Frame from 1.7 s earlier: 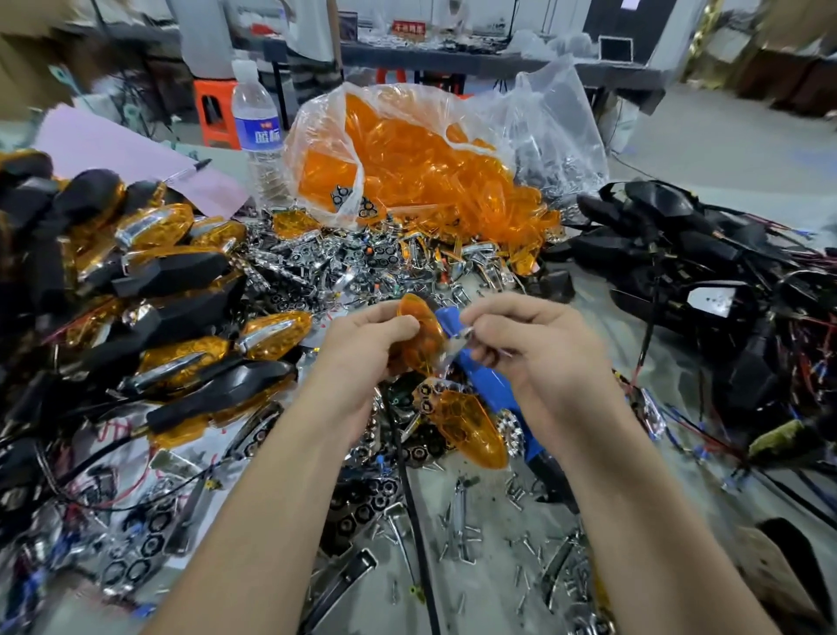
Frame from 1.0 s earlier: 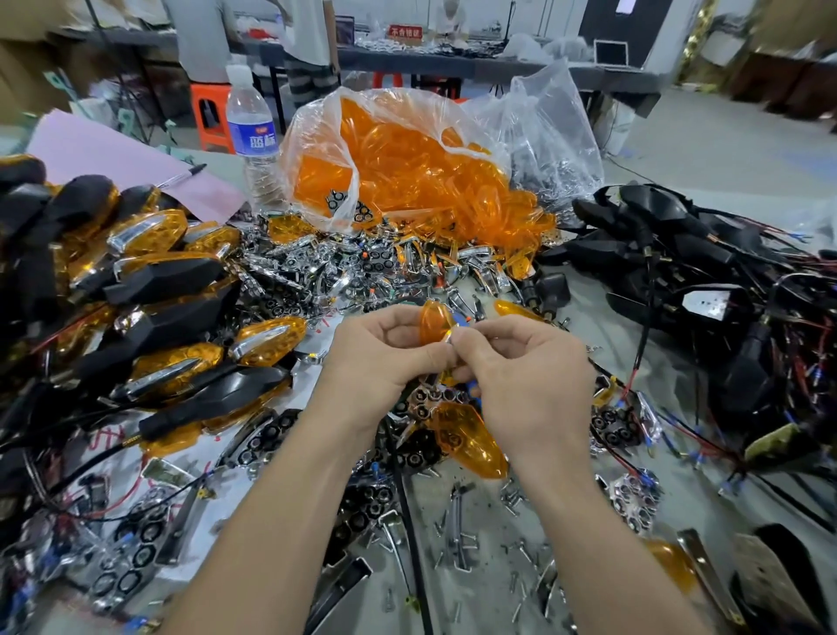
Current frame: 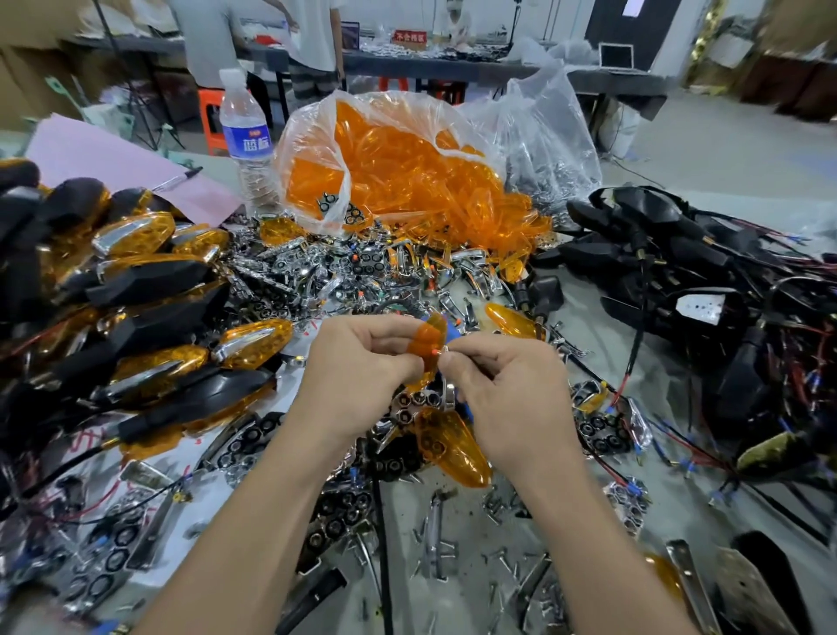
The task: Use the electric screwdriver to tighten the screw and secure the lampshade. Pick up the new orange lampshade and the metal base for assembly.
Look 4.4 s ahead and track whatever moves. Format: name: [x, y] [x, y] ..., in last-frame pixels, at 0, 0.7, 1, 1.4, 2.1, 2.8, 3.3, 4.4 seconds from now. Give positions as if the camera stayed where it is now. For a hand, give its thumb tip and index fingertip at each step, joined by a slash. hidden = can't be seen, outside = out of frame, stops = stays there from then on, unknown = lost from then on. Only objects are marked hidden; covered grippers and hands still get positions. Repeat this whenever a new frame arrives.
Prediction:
orange lampshade: [428, 343] [437, 335] [439, 333] [448, 348] [471, 341] [468, 341] [349, 344] [308, 372]
chrome trim strip: [447, 382] [446, 370] [443, 370] [449, 389] [469, 360] hidden hidden hidden
chrome multi-hole reflector: [416, 405] [416, 405] [416, 405] hidden hidden hidden [403, 403] [457, 371]
left hand: [417, 367]/[444, 330] [433, 365]/[449, 329] [437, 371]/[457, 332] [452, 398]/[473, 346] [461, 389]/[470, 331] [452, 338]/[463, 303] [328, 321]/[340, 324] [457, 374]/[468, 358]
right hand: [443, 354]/[433, 368] [437, 344]/[461, 359] [434, 340]/[465, 361] [439, 355]/[450, 354] [471, 334]/[469, 333] [466, 346]/[459, 299] [410, 396]/[394, 372] [732, 342]/[730, 281]

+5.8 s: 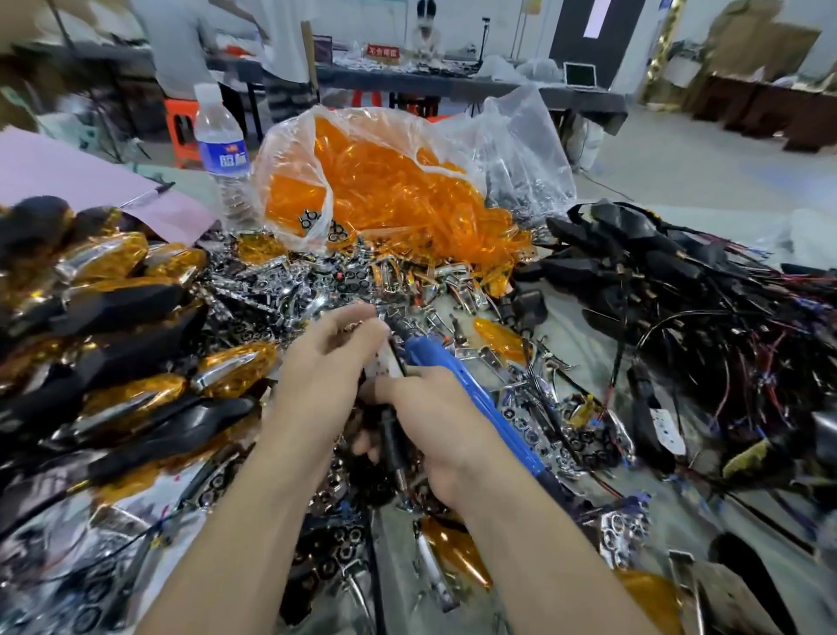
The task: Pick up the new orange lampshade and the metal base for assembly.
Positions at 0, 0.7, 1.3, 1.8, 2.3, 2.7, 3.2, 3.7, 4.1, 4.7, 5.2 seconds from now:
chrome multi-hole reflector: hidden [381, 343] [352, 343] [399, 353] [474, 325] [468, 369] [427, 367] [404, 416] [396, 416] [381, 391] [401, 384]
black lamp housing with cable: [386, 380] [412, 384] [407, 391] [424, 400] [423, 397] [409, 382] [386, 395] [387, 411] [381, 422] [381, 428] [408, 413]
left hand: [378, 323]/[384, 312] [392, 348]/[405, 317] [362, 320]/[377, 302] [386, 324]/[420, 305] [418, 398]/[442, 370] [418, 366]/[425, 343] [397, 348]/[406, 347] [403, 358]/[418, 355] [398, 362]/[419, 364] [390, 359]/[409, 366] [396, 369]/[415, 350]
right hand: [363, 395]/[359, 403] [401, 364]/[387, 338] [396, 375]/[401, 358] [405, 361]/[395, 345] [470, 329]/[467, 337] [467, 353]/[469, 327] [418, 374]/[422, 351] [402, 392]/[396, 387] [393, 392]/[388, 379] [375, 399]/[380, 361] [397, 387]/[404, 360]

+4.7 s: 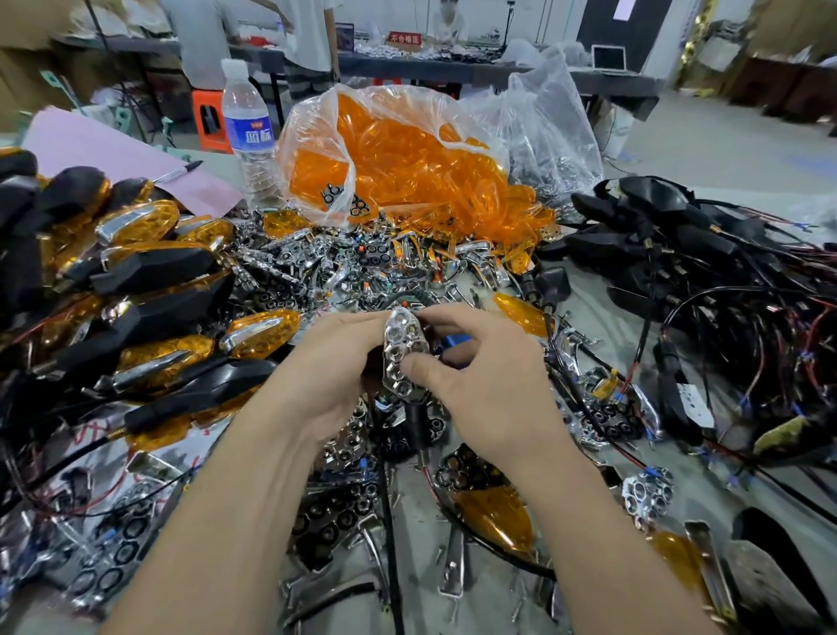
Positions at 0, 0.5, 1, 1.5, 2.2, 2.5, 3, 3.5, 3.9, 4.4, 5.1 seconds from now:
orange lampshade: [326, 351] [326, 351] [326, 351] [326, 351] [326, 351] [326, 351] [326, 351] [326, 351] [326, 351] [326, 351] [277, 371]
chrome multi-hole reflector: [403, 354] [423, 347] [424, 339] [414, 338] [328, 303] [338, 303] [406, 341] [411, 338] [409, 331] [346, 288] [284, 301]
black lamp housing with cable: [405, 373] [426, 363] [428, 356] [417, 354] [336, 315] [347, 315] [412, 355] [416, 352] [415, 345] [355, 301] [291, 317]
left hand: [412, 324]/[430, 332] [418, 334]/[437, 314] [423, 320]/[441, 304] [408, 306]/[424, 298] [314, 276]/[312, 260] [325, 280]/[332, 246] [403, 316]/[422, 290] [400, 303]/[418, 294] [406, 289]/[416, 289] [335, 266]/[352, 272] [285, 269]/[286, 261]
right hand: [397, 360]/[403, 320] [419, 350]/[426, 323] [418, 350]/[420, 307] [409, 360]/[402, 344] [416, 392]/[411, 415] [417, 396]/[412, 418] [412, 350]/[402, 349] [419, 347]/[417, 374] [415, 343]/[407, 353] [451, 311]/[429, 304] [309, 393]/[329, 370]

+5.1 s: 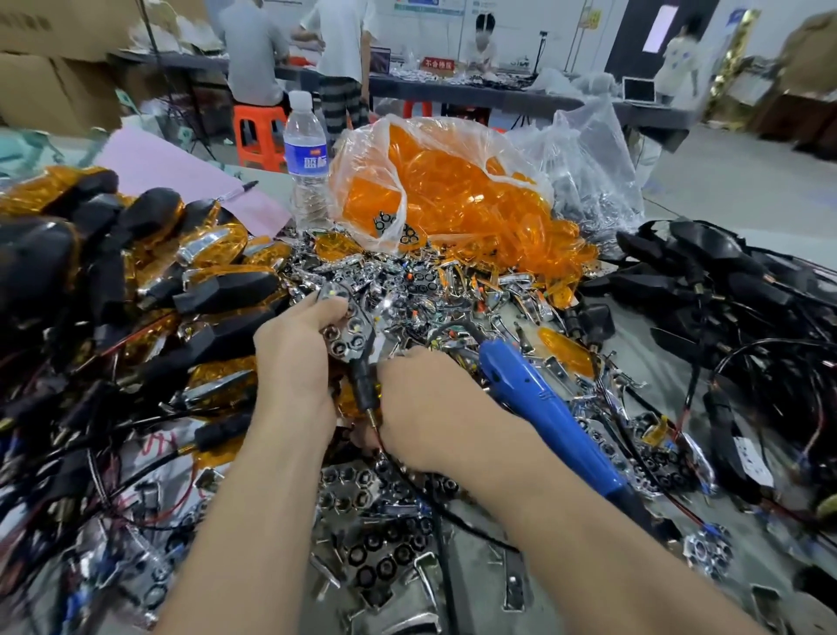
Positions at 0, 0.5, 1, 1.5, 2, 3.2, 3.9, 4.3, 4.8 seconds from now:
orange lampshade: [349, 401] [497, 324] [523, 406] [546, 400] [525, 359] [500, 357] [500, 361] [499, 367] [492, 365]
chrome trim strip: hidden [491, 314] hidden hidden hidden [483, 356] stops
chrome multi-hole reflector: [345, 327] [393, 337] [446, 368] [455, 372] [453, 375] [445, 370] [454, 369] hidden hidden
black lamp housing with cable: [351, 343] [397, 354] [443, 382] [452, 388] [452, 389] [446, 387] [461, 384] [457, 380] [455, 360]
left hand: [352, 299]/[348, 288] [405, 312]/[403, 300] [451, 350]/[479, 338] [457, 357]/[478, 343] [467, 352]/[476, 344] [462, 345]/[469, 324] [444, 352]/[476, 328] [452, 370]/[460, 327] [462, 376]/[466, 318]
right hand: [362, 418]/[384, 397] [481, 345]/[508, 357] [482, 387]/[481, 347] [483, 407]/[496, 393] [500, 367]/[513, 321] [464, 388]/[467, 352] [465, 375]/[466, 348] [462, 378]/[456, 360] [466, 379]/[460, 325]

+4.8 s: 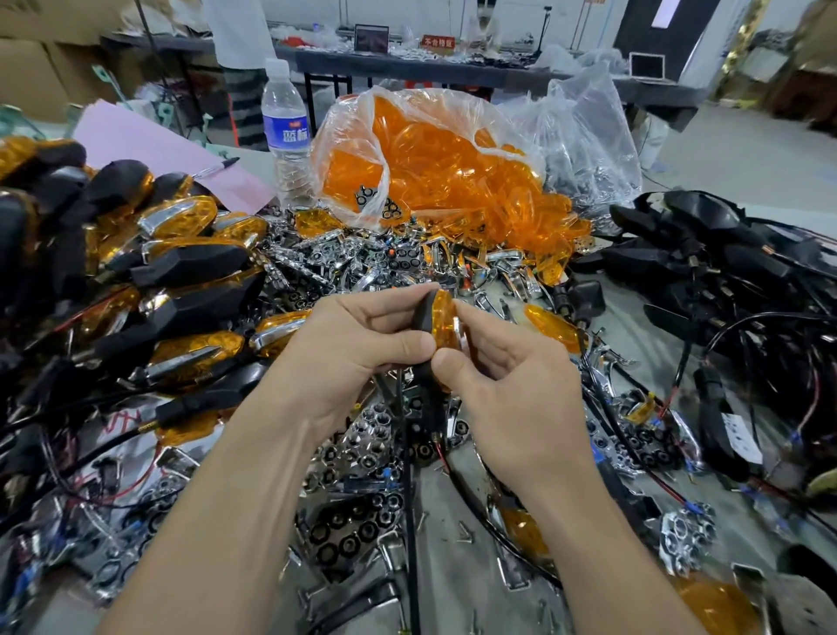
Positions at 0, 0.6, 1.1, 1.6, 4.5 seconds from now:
orange lampshade: [445, 330] [454, 339] [433, 333] [431, 328] [477, 337]
chrome trim strip: [459, 333] [463, 348] [425, 328] [416, 331] [480, 315]
black lamp housing with cable: [425, 334] [440, 343] [444, 361] [453, 329] [455, 300]
left hand: [432, 350]/[439, 291] [455, 319]/[458, 295] [426, 288]/[435, 283] [424, 294]/[427, 280] [496, 306]/[505, 279]
right hand: [437, 353]/[427, 296] [429, 346]/[430, 325] [424, 345]/[435, 312] [420, 356]/[427, 287] [506, 307]/[457, 282]

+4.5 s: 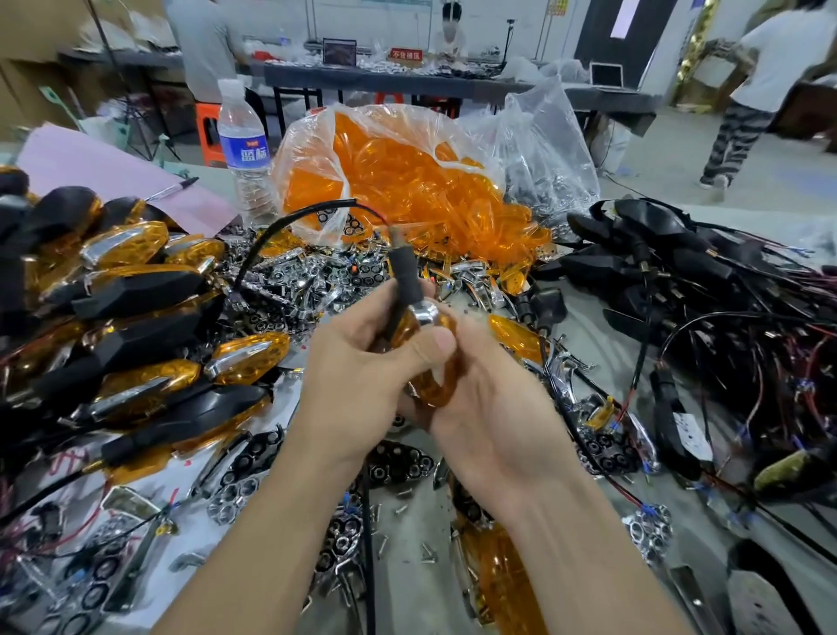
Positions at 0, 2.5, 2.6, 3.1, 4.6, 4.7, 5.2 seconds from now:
orange lampshade: [429, 356] [441, 348] [394, 319] hidden hidden hidden [368, 363]
chrome trim strip: [430, 334] [450, 329] [386, 315] hidden hidden hidden hidden
black lamp housing with cable: [405, 321] [464, 332] [418, 328] [394, 357] [364, 348] [368, 346] [385, 344]
right hand: [455, 325]/[411, 301] [509, 295]/[449, 333] [511, 301]/[474, 330] [527, 391]/[511, 407] [378, 375]/[388, 379] [394, 349]/[384, 345] [398, 319]/[386, 313]

